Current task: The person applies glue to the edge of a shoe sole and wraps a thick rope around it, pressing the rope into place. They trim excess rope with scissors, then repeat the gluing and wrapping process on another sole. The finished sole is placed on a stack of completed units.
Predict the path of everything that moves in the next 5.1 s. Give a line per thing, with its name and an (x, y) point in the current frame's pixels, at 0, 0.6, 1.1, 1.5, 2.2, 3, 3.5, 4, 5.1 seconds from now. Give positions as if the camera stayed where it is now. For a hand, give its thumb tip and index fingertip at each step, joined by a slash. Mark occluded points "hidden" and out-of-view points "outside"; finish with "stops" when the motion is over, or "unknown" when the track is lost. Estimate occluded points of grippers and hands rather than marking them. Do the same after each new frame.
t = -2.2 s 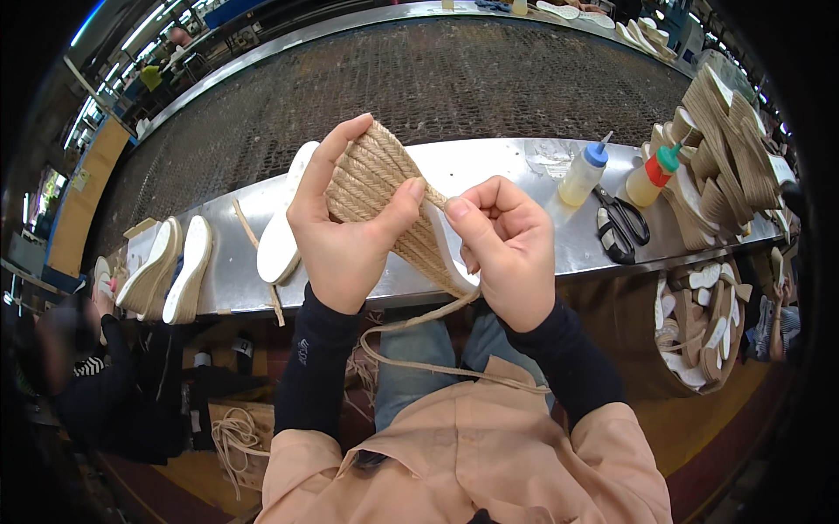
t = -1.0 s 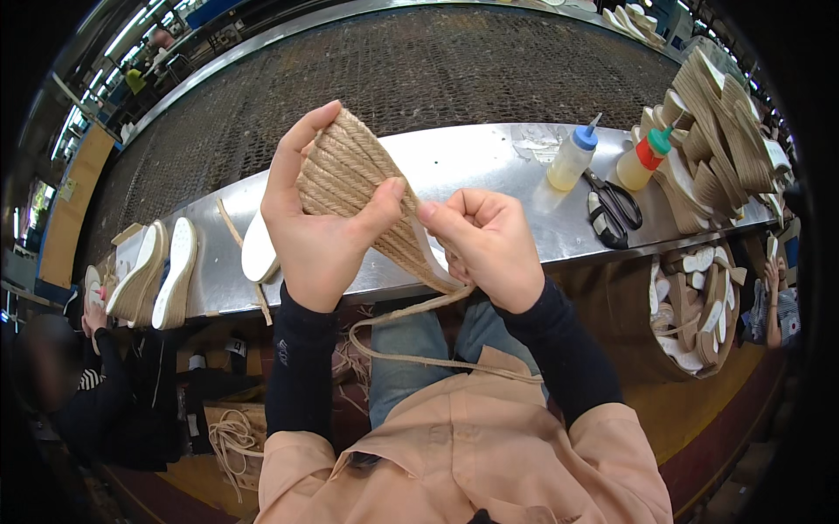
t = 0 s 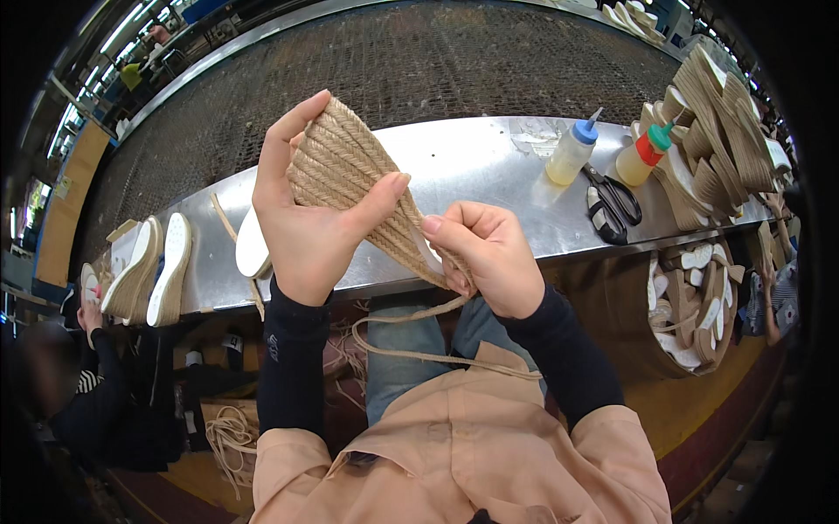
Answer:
jute-wrapped wedge sole: (367, 190) (375, 187) (378, 185) (363, 210) (336, 201) (384, 171) (383, 170) (384, 170) (369, 175)
left hand: (400, 180)/(337, 100) (413, 182)/(351, 96) (411, 175)/(350, 93) (410, 231)/(310, 129) (368, 207)/(269, 140) (414, 159)/(347, 94) (409, 148)/(343, 93) (409, 149)/(342, 94) (383, 146)/(323, 98)
right hand: (427, 217)/(439, 247) (425, 221)/(446, 251) (433, 230)/(442, 248) (424, 253)/(438, 258) (420, 254)/(423, 254) (435, 227)/(440, 236) (441, 240)/(444, 239) (439, 240)/(445, 243) (440, 251)/(446, 253)

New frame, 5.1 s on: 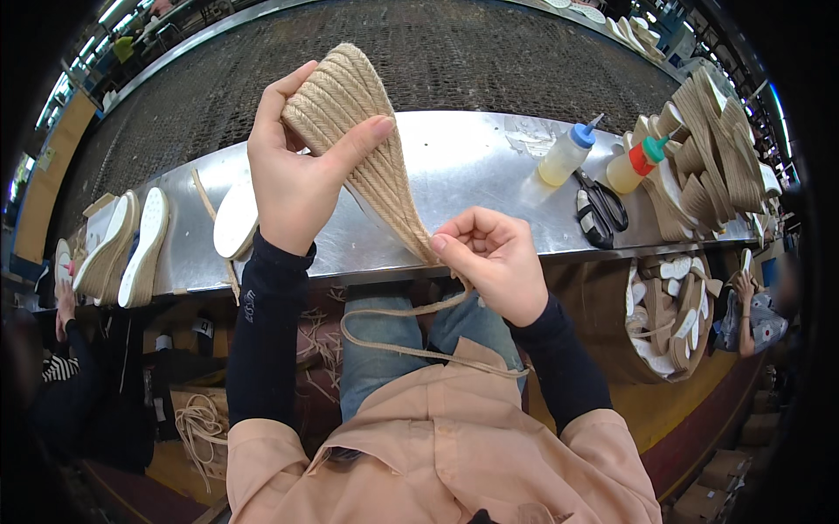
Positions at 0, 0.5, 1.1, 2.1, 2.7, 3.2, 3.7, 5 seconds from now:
jute-wrapped wedge sole: (367, 155) (364, 150) (367, 144) (376, 146) (348, 161) (345, 309) (369, 174) (380, 172)
braided jute rope: (347, 317) (342, 306) (341, 300) (358, 302) (354, 306) (411, 347) (350, 313) (367, 326)
left hand: (388, 126)/(328, 70) (386, 127)/(328, 72) (393, 134)/(333, 66) (421, 206)/(338, 123) (411, 255)/(337, 148) (365, 342)/(240, 176) (410, 215)/(370, 168) (404, 180)/(377, 165)
right hand: (433, 241)/(438, 243) (429, 239)/(431, 239) (414, 245)/(422, 240) (435, 241)/(431, 233) (408, 270)/(416, 259) (421, 323)/(434, 305) (435, 242)/(425, 236) (457, 260)/(454, 261)

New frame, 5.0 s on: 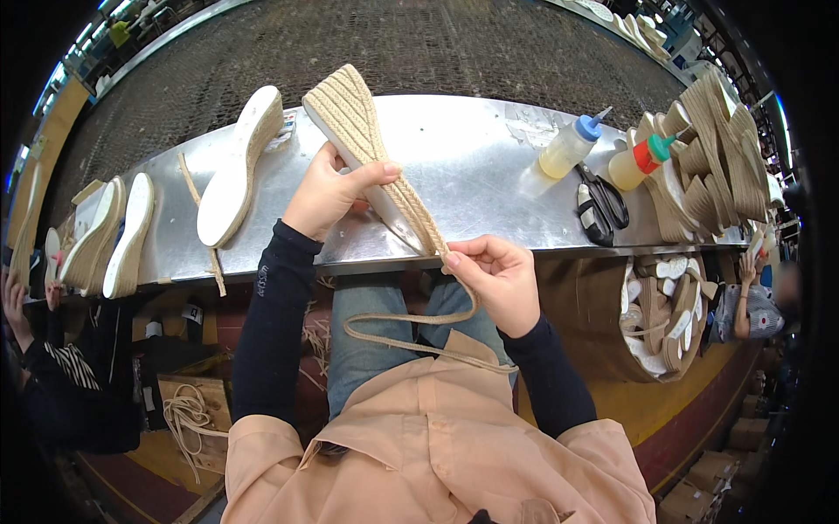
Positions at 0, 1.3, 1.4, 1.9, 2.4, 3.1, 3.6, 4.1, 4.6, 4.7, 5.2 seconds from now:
jute-wrapped wedge sole: (371, 157) (319, 238) (366, 214) (382, 212) (376, 241) (375, 257) (440, 244) (423, 275) (394, 320) (396, 320) (351, 274)
braided jute rope: (354, 320) (456, 353) (443, 349) (477, 329) (517, 311) (511, 278) (542, 223) (517, 259) (550, 260) (550, 264) (442, 302)
left hand: (397, 166)/(369, 150) (331, 349)/(309, 149) (354, 282)/(356, 166) (468, 267)/(485, 197) (454, 306)/(483, 256) (447, 348)/(477, 298) (430, 243)/(506, 200) (410, 306)/(486, 237) (377, 343)/(455, 281) (393, 345)/(452, 293) (395, 361)/(388, 197)
right hand: (451, 253)/(447, 253) (480, 322)/(506, 307) (498, 293)/(523, 283) (484, 280)/(500, 230) (527, 330)/(557, 322) (513, 346)/(538, 337) (505, 155)/(555, 179) (488, 174)/(535, 178) (492, 290)/(520, 284) (485, 297)/(511, 294) (407, 237)/(416, 255)

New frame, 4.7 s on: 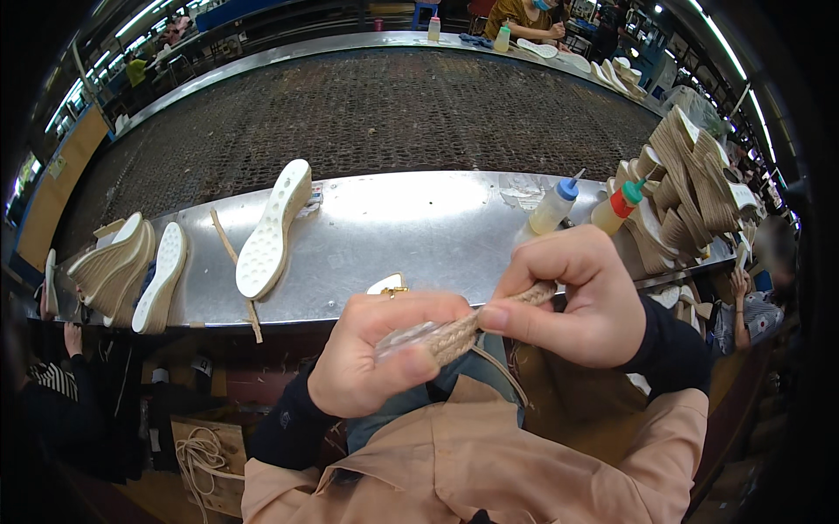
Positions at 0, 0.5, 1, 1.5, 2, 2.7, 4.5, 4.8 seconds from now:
jute-wrapped wedge sole: (433, 341) (401, 310) (382, 296) (384, 292) (377, 261) (400, 238) (372, 243) (370, 258)
braided jute rope: (531, 293) (464, 325) (471, 326) (496, 330) (386, 322) (386, 323) (401, 276) (409, 304)
left hand: (435, 352)/(468, 324) (432, 371)/(423, 259) (388, 311)/(365, 274) (370, 322)/(344, 263) (380, 345)/(324, 230) (382, 329)/(329, 230) (381, 223)/(333, 174) (385, 299)/(316, 247)
right hand: (491, 316)/(508, 318) (442, 283)/(444, 296) (441, 274)/(446, 307) (414, 295)/(421, 324) (378, 328)/(388, 332) (389, 333)/(396, 334) (387, 254)/(397, 275) (388, 301)/(398, 303)

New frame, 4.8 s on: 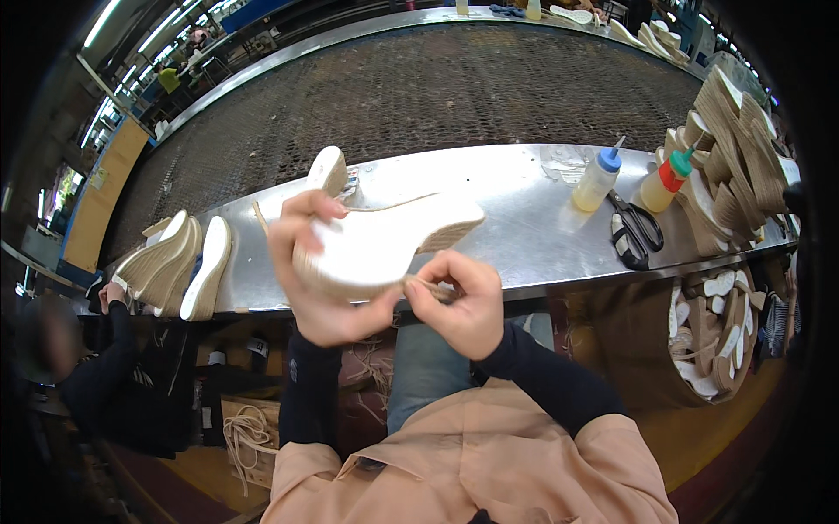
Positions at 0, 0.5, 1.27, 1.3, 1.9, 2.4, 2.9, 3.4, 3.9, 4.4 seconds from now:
jute-wrapped wedge sole: (387, 242) (393, 313) (401, 274) (404, 270) (428, 259) (432, 262) (437, 264) (439, 263) (438, 260) (445, 261)
braided jute rope: (433, 288) (448, 369) (435, 320) (433, 306) (483, 309) (475, 311) (479, 308) (481, 305) (489, 304) (503, 311)
left hand: (403, 284)/(323, 236) (412, 391)/(348, 428) (401, 321)/(322, 283) (401, 307)/(328, 252) (401, 236)/(358, 200) (417, 248)/(363, 202) (425, 252)/(373, 204) (427, 248)/(374, 208) (425, 251)/(373, 209) (423, 242)/(413, 244)
right hand: (411, 285)/(422, 287) (431, 374)/(434, 356) (446, 327)/(452, 301) (449, 316)/(454, 293) (432, 251)/(434, 251) (439, 251)/(455, 250) (444, 247)/(450, 246) (444, 248)/(448, 247) (467, 252)/(478, 244) (465, 249)/(471, 244)

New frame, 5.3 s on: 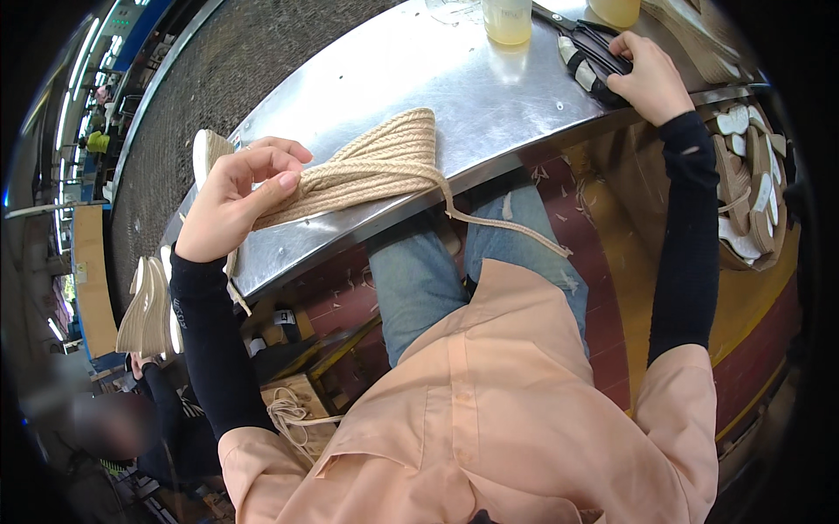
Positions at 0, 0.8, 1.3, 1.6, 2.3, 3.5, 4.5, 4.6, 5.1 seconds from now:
jute-wrapped wedge sole: (347, 177) (347, 177) (347, 177) (347, 177) (347, 177) (347, 177) (329, 202) (331, 198) (313, 111)
braided jute rope: (443, 187) (441, 177) (442, 167) (444, 163) (445, 160) (449, 229) (418, 241) stops
black scissors with taped handle: (587, 50) (463, 272) (398, 253) (392, 247) (387, 243) (598, 40) outside stops
glue bottle with blue cap: (507, 16) (507, 16) (507, 16) (507, 16) (507, 16) (507, 16) outside outside (469, 30)
left hand: (298, 177)/(298, 189) (313, 168)/(315, 174) (317, 164)/(320, 172) (319, 161)/(326, 159) (322, 160)/(330, 156) (371, 332)/(374, 324) (292, 248)/(285, 235) (303, 248)/(291, 236) (347, 193)/(320, 203)
right hand: (616, 70)/(618, 46) (478, 301)/(513, 281) (402, 283)/(454, 271) (398, 277)/(448, 266) (426, 260)/(445, 259) (608, 47)/(631, 39) (525, 44)/outside (528, 44)/outside outside

